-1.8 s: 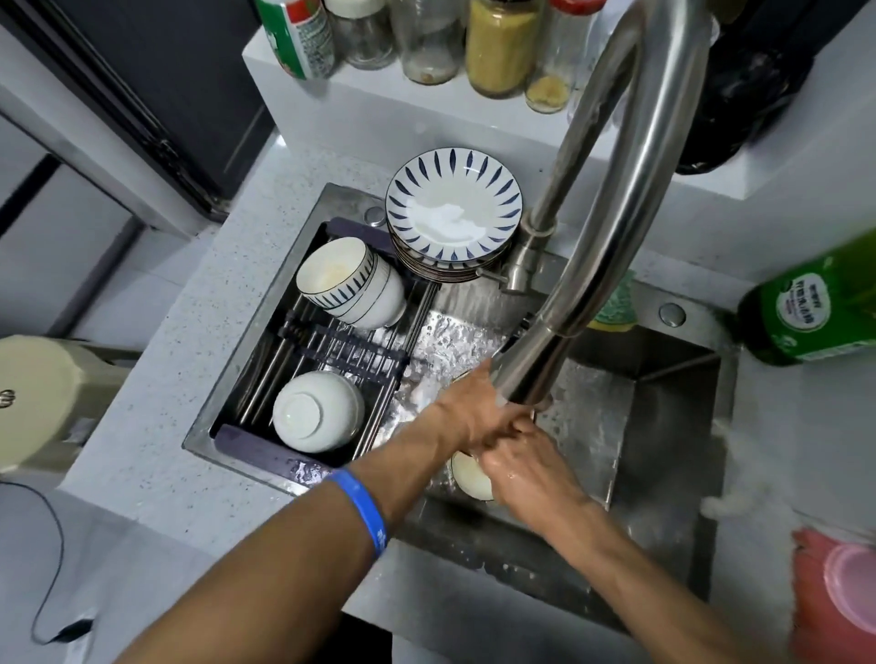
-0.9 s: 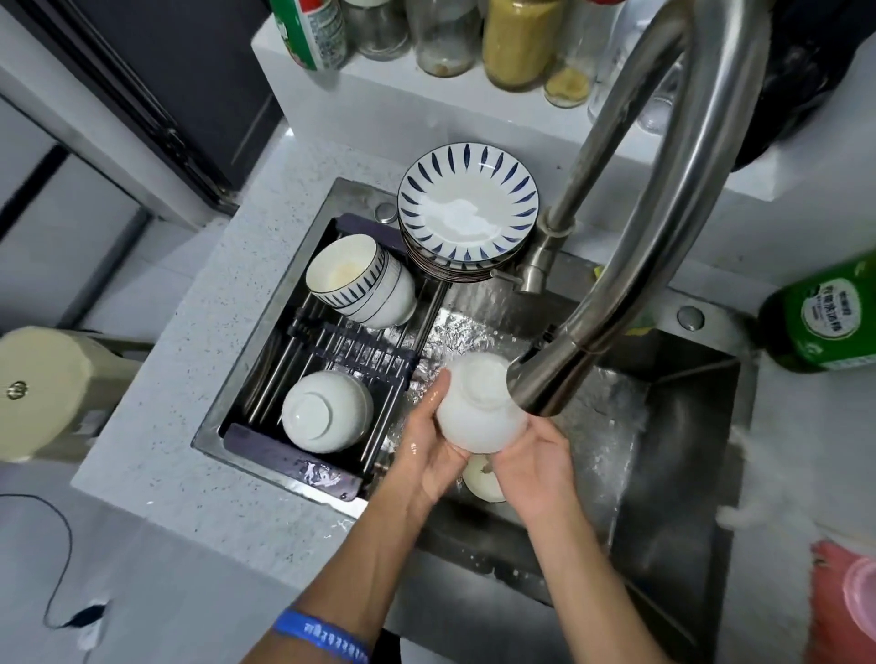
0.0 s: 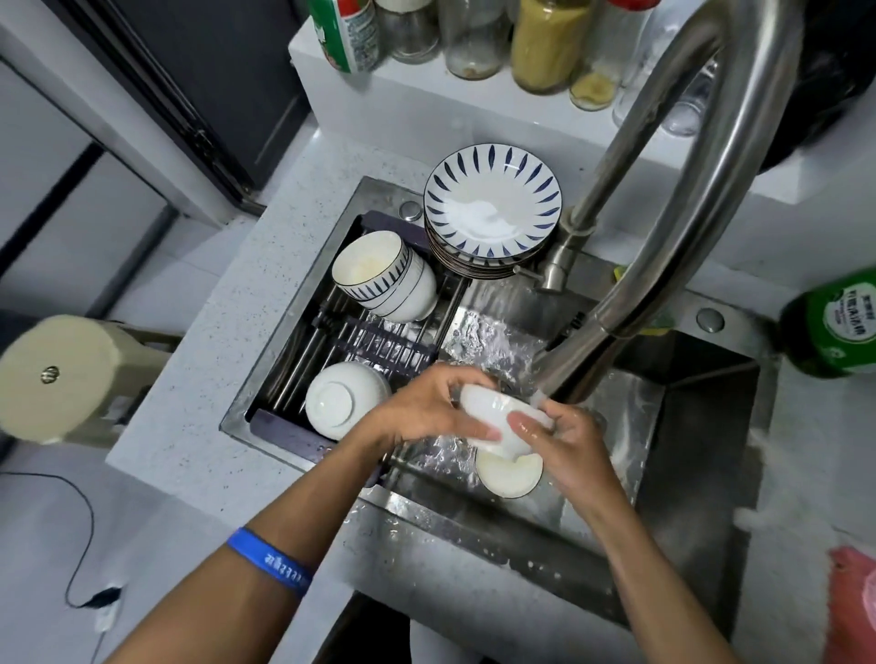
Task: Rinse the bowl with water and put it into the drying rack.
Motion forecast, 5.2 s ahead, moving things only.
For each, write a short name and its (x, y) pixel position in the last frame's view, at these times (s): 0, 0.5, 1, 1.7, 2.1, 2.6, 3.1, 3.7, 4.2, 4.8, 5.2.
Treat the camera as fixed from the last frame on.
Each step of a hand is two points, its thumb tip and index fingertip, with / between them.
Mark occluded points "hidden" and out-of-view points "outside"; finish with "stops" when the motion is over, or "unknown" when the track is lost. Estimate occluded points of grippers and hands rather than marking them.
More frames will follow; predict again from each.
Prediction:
white bowl with dark rim: (504, 419) (375, 373) (356, 397) (346, 396) stops
blue-striped white bowl: (509, 468) (509, 468) (508, 460) (491, 400) (512, 435) (533, 394) (519, 397) (513, 371) (529, 400) (513, 389) (520, 380)
left hand: (497, 435)/(498, 391) (410, 406)/(362, 331) (382, 412)/(345, 350) (511, 424)/(507, 387) (564, 402)/(546, 393) (506, 354)/(523, 372) (501, 377)/(496, 372) (494, 369)/(488, 340) (508, 401)/(514, 392) (505, 376)/(507, 345) (497, 344)/(506, 345)
right hand: (509, 409)/(511, 405) (430, 395)/(419, 395) (518, 494)/(499, 467) (492, 428)/(479, 425) (519, 427)/(511, 407) (547, 397)/(538, 386) (495, 449)/(487, 404) (517, 442)/(500, 440) (541, 451)/(523, 457) (516, 448)/(507, 438) (504, 430)/(494, 417)

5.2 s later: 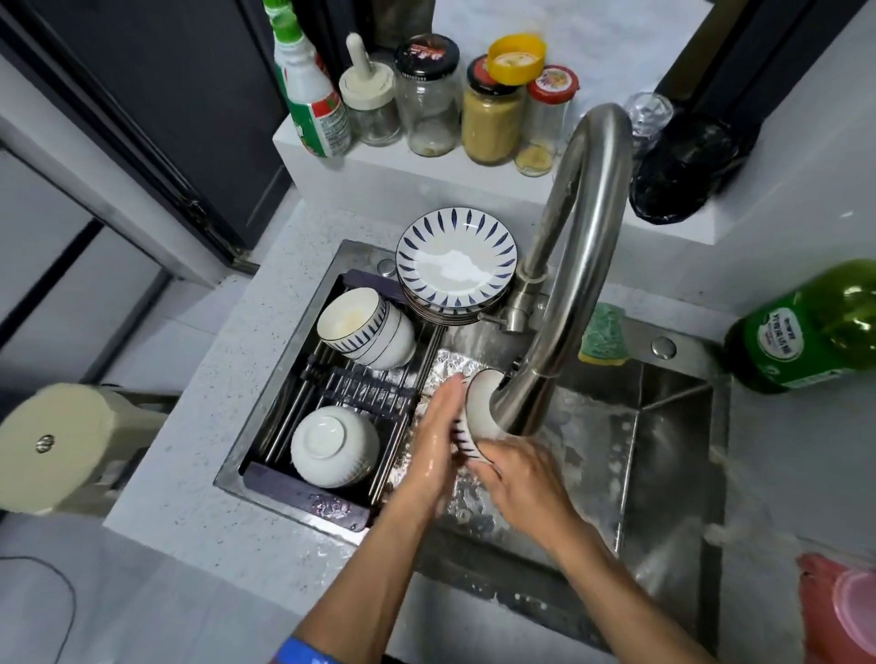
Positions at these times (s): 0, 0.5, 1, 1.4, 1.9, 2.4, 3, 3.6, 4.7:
blue-striped white bowl: (486, 416) (508, 469) (480, 420) (472, 421) (480, 418) (395, 414) (331, 439) stops
blue-striped white bowl: (353, 322) (353, 322) (353, 322) (353, 322) (353, 322) (353, 322) (353, 322) (343, 325) (507, 498)
left hand: (463, 385)/(474, 385) (553, 441)/(531, 426) (485, 419)/(469, 391) (453, 408)/(451, 396) (473, 405)/(466, 397) (417, 433)/(376, 372) (352, 373)/(316, 353) (350, 361)/(356, 346) (476, 489)/(480, 466)
right hand: (477, 463)/(467, 451) (517, 455)/(511, 439) (469, 467)/(454, 442) (462, 478)/(445, 427) (467, 472)/(456, 459) (492, 433)/(463, 431) (494, 440)/(467, 435) (505, 456)/(481, 451) (534, 507)/(540, 493)

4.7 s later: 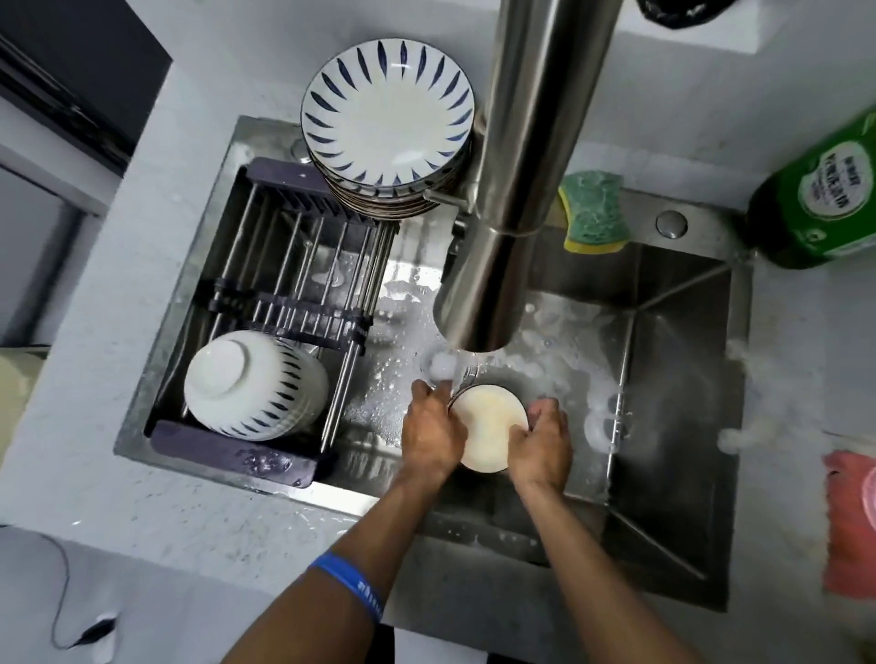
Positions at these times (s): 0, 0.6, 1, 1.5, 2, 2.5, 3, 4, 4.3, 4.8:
blue-striped white bowl: (487, 427) (471, 391) (459, 394) (465, 363) (442, 328) (441, 331) (436, 339) (445, 341) (463, 347) (486, 357)
left hand: (450, 421)/(453, 394) (427, 382)/(437, 371) (489, 346)/(488, 362) (453, 304)/(478, 322) (424, 308)/(422, 294) (418, 320)/(425, 306) (436, 400)/(435, 373) (423, 324)/(425, 291) (425, 372)/(428, 340) (464, 352)/(474, 319)
right hand: (520, 432)/(525, 416) (455, 453)/(458, 435) (464, 389)/(450, 370) (499, 347)/(480, 331) (442, 426)/(411, 362) (440, 408)/(434, 400) (467, 422)/(439, 406) (461, 432)/(417, 398) (472, 432)/(447, 426) (483, 438)/(457, 420)

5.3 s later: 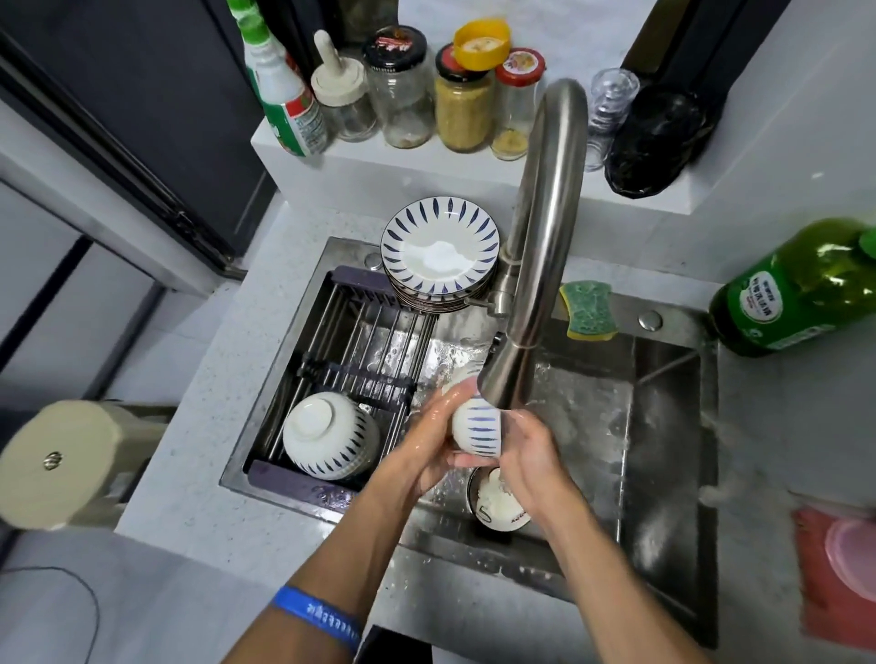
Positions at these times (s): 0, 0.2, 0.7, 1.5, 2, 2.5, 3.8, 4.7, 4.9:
blue-striped white bowl: (474, 415) (466, 401) (411, 392) (322, 434) stops
white bowl with cartoon print: (500, 498) (500, 498) (500, 498) (502, 495) (500, 492) (501, 476) (493, 455) (485, 415) (472, 407)
left hand: (472, 377)/(487, 387) (446, 373)/(497, 391) (435, 387)/(395, 366) (456, 458)/(451, 443) (472, 484)/(468, 466) (480, 459)/(471, 456) (546, 422)/(531, 421) (456, 402)/(475, 411) (450, 396)/(454, 394)
right hand: (478, 404)/(461, 401) (448, 446)/(455, 434) (453, 449)/(443, 427) (537, 486)/(534, 464) (536, 491)/(532, 480) (532, 474)/(529, 462) (503, 433)/(501, 415) (484, 485)/(456, 439) (484, 469)/(460, 437)

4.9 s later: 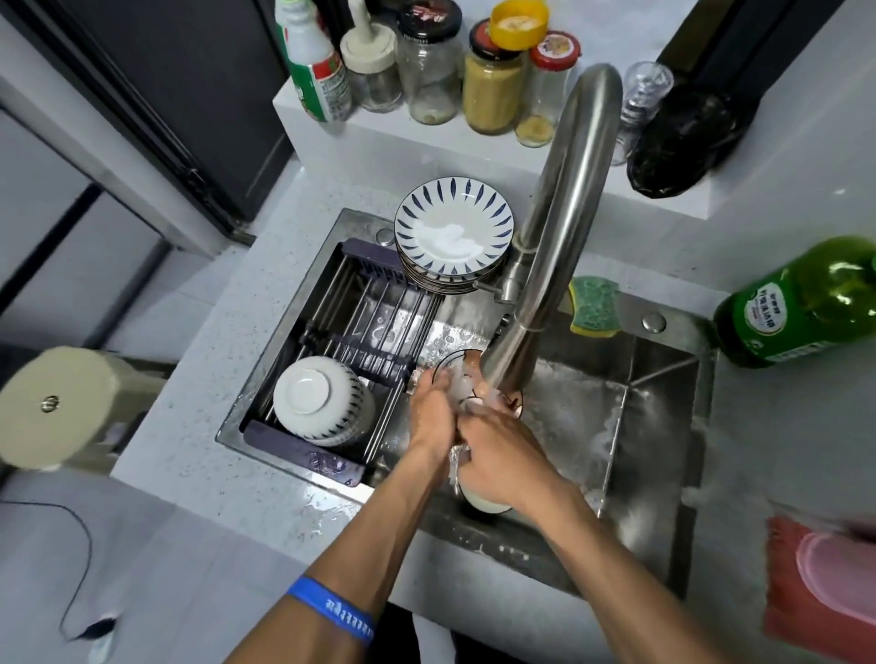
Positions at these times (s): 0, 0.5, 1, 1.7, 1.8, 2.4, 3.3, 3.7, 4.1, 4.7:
white bowl with cartoon print: (471, 387) (470, 377) (496, 389) (488, 390) (484, 386) (471, 379) (324, 382) (314, 389) stops
white bowl with dark rim: (486, 491) (486, 491) (486, 491) (486, 491) (486, 491) (486, 491) (489, 476) (488, 434) (482, 405) (500, 431)
left hand: (450, 375)/(454, 374) (453, 383)/(454, 371) (461, 412)/(470, 373) (469, 399)/(472, 366) (474, 400)/(480, 377) (481, 371)/(459, 357) (355, 390)/(308, 336) (464, 424)/(444, 415) (466, 376)/(467, 392) (531, 380)/(518, 383)
right hand: (476, 449)/(456, 416) (478, 445)/(464, 439) (513, 442)/(490, 438) (491, 447)/(474, 432) (471, 448)/(454, 423) (471, 407)/(466, 390) (515, 481)/(519, 462) (511, 448)/(513, 443) (466, 436)/(466, 419) (500, 418)/(498, 398)

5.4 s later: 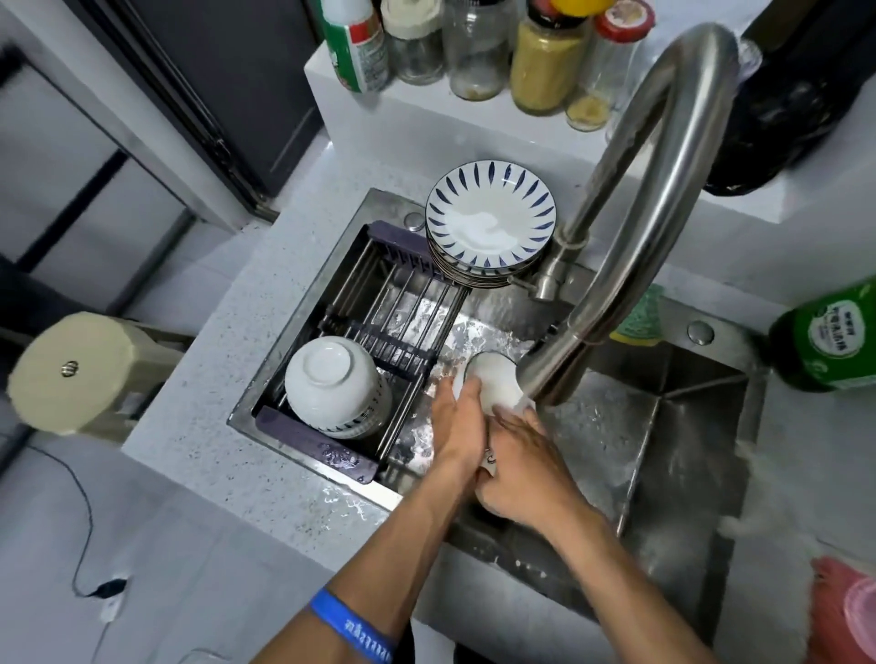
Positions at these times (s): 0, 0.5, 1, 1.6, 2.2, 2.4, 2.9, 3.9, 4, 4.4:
white bowl with dark rim: (493, 386) (497, 386) (494, 392) (528, 413) (494, 398) (458, 379) (335, 366) (331, 377) stops
white bowl with cartoon print: (489, 461) (489, 461) (489, 461) (489, 461) (489, 461) (489, 461) (501, 481) (513, 416) (527, 393) (553, 436)
left hand: (481, 373)/(470, 376) (477, 390)/(486, 382) (474, 390)/(481, 380) (518, 392)/(511, 376) (511, 390)/(491, 371) (486, 373)/(435, 337) (378, 384)/(321, 329) (500, 373)/(493, 375) (532, 391)/(520, 380) (577, 408)/(552, 390)
right hand: (483, 457)/(474, 404) (485, 444)/(481, 442) (494, 442)/(480, 440) (535, 483)/(513, 471) (489, 429)/(487, 407) (501, 408)/(478, 388) (518, 462)/(536, 461) (493, 429)/(486, 420) (511, 422)/(502, 412) (534, 400)/(535, 397)

